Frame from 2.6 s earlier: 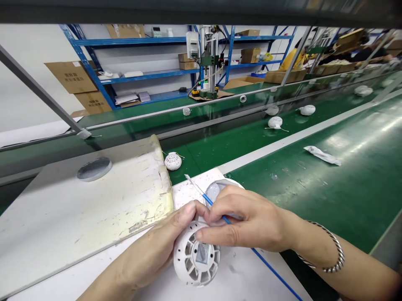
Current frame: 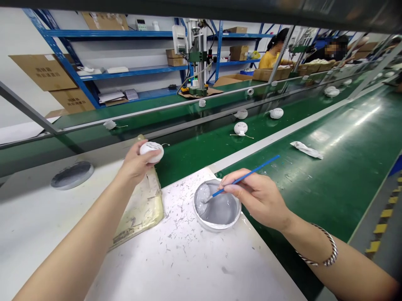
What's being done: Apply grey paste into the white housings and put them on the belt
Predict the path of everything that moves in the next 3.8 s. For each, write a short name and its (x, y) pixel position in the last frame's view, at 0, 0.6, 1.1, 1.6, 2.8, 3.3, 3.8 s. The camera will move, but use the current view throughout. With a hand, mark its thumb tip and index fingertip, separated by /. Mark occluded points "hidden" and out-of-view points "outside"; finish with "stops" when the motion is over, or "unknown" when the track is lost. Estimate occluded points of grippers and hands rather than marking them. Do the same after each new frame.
blue-handled paint brush: (242, 178) (230, 169) (237, 167) (231, 171) (211, 167) (268, 218) (258, 175)
round white plastic housing: (151, 152) (145, 170) (154, 181) (162, 188) (164, 211) (165, 212) (170, 220)
left hand: (160, 151)/(155, 143) (164, 176)/(142, 154) (179, 193)/(152, 164) (170, 185)/(164, 167) (167, 175)/(178, 185) (169, 177)/(179, 187) (166, 179)/(187, 192)
right hand: (225, 184)/(223, 187) (228, 161)/(231, 167) (232, 165)/(235, 166) (232, 161)/(233, 169) (207, 161)/(212, 163) (217, 210)/(209, 223) (240, 175)/(241, 176)

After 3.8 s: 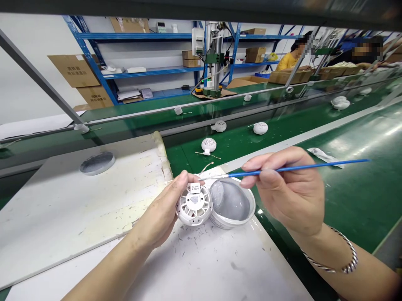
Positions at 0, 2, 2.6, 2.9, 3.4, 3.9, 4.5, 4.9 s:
blue-handled paint brush: (283, 170) (283, 171) (266, 178) (257, 175) (248, 168) (251, 168) (247, 166) (243, 180)
round white plastic housing: (209, 145) (209, 145) (180, 152) (165, 142) (171, 161) (183, 179) (189, 198) (193, 204)
right hand: (263, 170)/(264, 170) (253, 176)/(249, 176) (245, 183)/(241, 185) (241, 181)/(241, 182) (250, 159)/(251, 168) (250, 163)/(252, 168) (249, 158)/(250, 165) (231, 181)/(236, 182)

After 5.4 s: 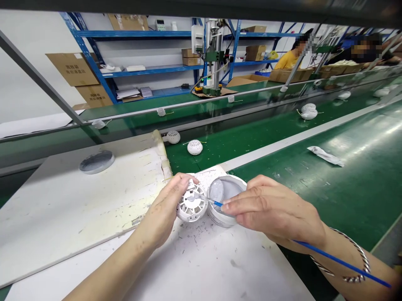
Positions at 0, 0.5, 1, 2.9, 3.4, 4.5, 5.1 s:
blue-handled paint brush: (289, 240) (249, 235) (247, 239) (306, 180) (287, 176) (251, 167) (251, 168)
round white plastic housing: (192, 202) (204, 251) (201, 215) hidden hidden hidden hidden
round white plastic housing: (173, 137) (173, 137) (173, 137) (173, 137) (176, 136) (157, 161) (186, 191)
left hand: (189, 176)/(198, 185) (194, 200)/(219, 224) (218, 217)/(210, 193) (120, 131)/(116, 130) (181, 131)/(177, 129) (162, 168)/(151, 146) (205, 204)/(187, 173)
right hand: (246, 219)/(236, 227) (221, 234)/(215, 220) (246, 235)/(214, 218) (276, 173)/(260, 161) (260, 176)/(258, 177) (251, 161)/(252, 166) (252, 161)/(253, 166)

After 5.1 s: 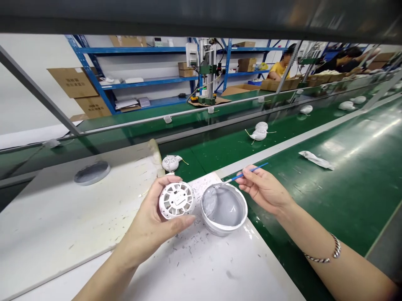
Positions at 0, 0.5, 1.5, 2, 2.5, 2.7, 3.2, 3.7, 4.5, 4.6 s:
blue-handled paint brush: (242, 176) (236, 169) (252, 188) (286, 167) (278, 171) (272, 179) (256, 188) (241, 175) (240, 172) (238, 169)
round white plastic housing: (176, 201) (184, 218) (182, 217) (80, 179) hidden hidden hidden hidden hidden hidden
round white plastic housing: (170, 163) (170, 163) (170, 163) (170, 163) (170, 163) (176, 162) (165, 153) (162, 173) (186, 202) (187, 205)
left hand: (195, 213)/(179, 183) (181, 188)/(191, 198) (191, 212)/(184, 197) (97, 187)/(91, 173) (144, 162)/(144, 157) (182, 170)/(182, 164) (175, 155)/(168, 142) (177, 179)/(161, 157) (182, 179)/(191, 182) (180, 178)/(192, 184)
right hand: (242, 168)/(244, 174) (238, 160)/(241, 168) (238, 187)/(243, 190) (270, 164)/(275, 165) (254, 171)/(258, 172) (248, 181)/(251, 181) (238, 192)/(238, 193) (241, 168)/(243, 174) (243, 164)/(245, 170) (241, 160)/(244, 168)

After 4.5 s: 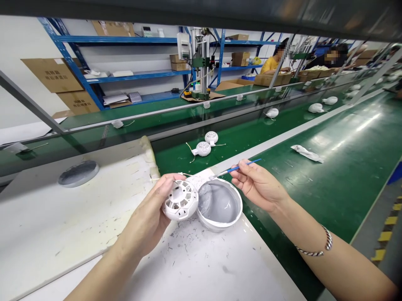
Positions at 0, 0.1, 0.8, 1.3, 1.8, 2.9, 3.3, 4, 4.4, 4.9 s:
blue-handled paint brush: (235, 168) (233, 166) (240, 180) (267, 166) (228, 229) (261, 180) (249, 188) (237, 170) stops
round white plastic housing: (180, 201) (180, 205) (170, 212) (162, 206) (182, 232) hidden hidden hidden hidden hidden
round white plastic housing: (203, 149) (203, 149) (203, 149) (203, 149) (203, 149) (203, 149) (173, 164) hidden (163, 191) (168, 204)
left hand: (175, 177)/(185, 180) (173, 177)/(187, 182) (188, 203)/(184, 186) (181, 205)/(169, 187) (199, 241)/(188, 211) (126, 159)/(114, 158) (182, 163)/(176, 157) (154, 173)/(146, 156) (180, 197)/(162, 169) (179, 190)/(168, 184)
right hand: (238, 159)/(240, 166) (236, 156)/(239, 163) (221, 181)/(230, 184) (254, 165)/(259, 166) (224, 234)/(201, 240) (238, 183)/(236, 183) (233, 189)/(227, 190) (235, 163)/(237, 169) (237, 166)/(241, 166) (240, 161)/(244, 166)

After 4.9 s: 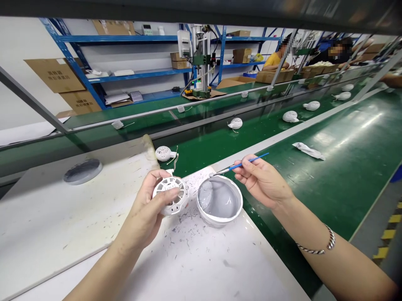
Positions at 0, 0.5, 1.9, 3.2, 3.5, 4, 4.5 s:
blue-handled paint brush: (239, 165) (237, 184) (270, 174) (237, 167) (240, 166) (238, 168) (240, 179)
round white plastic housing: (170, 195) (180, 214) hidden hidden hidden hidden hidden
round white plastic housing: (163, 154) (163, 154) (163, 154) (153, 159) (167, 181) (168, 197) (185, 212)
left hand: (181, 186)/(170, 180) (183, 190)/(183, 191) (128, 162)/(130, 162) (158, 161)/(147, 147) (178, 194)/(161, 162) (163, 173)/(170, 178) (177, 187)/(186, 190)
right hand: (241, 158)/(245, 163) (229, 185)/(236, 184) (244, 178)/(246, 177) (235, 161)/(238, 165) (238, 163)/(241, 163) (240, 160)/(243, 166) (236, 177)/(242, 177)

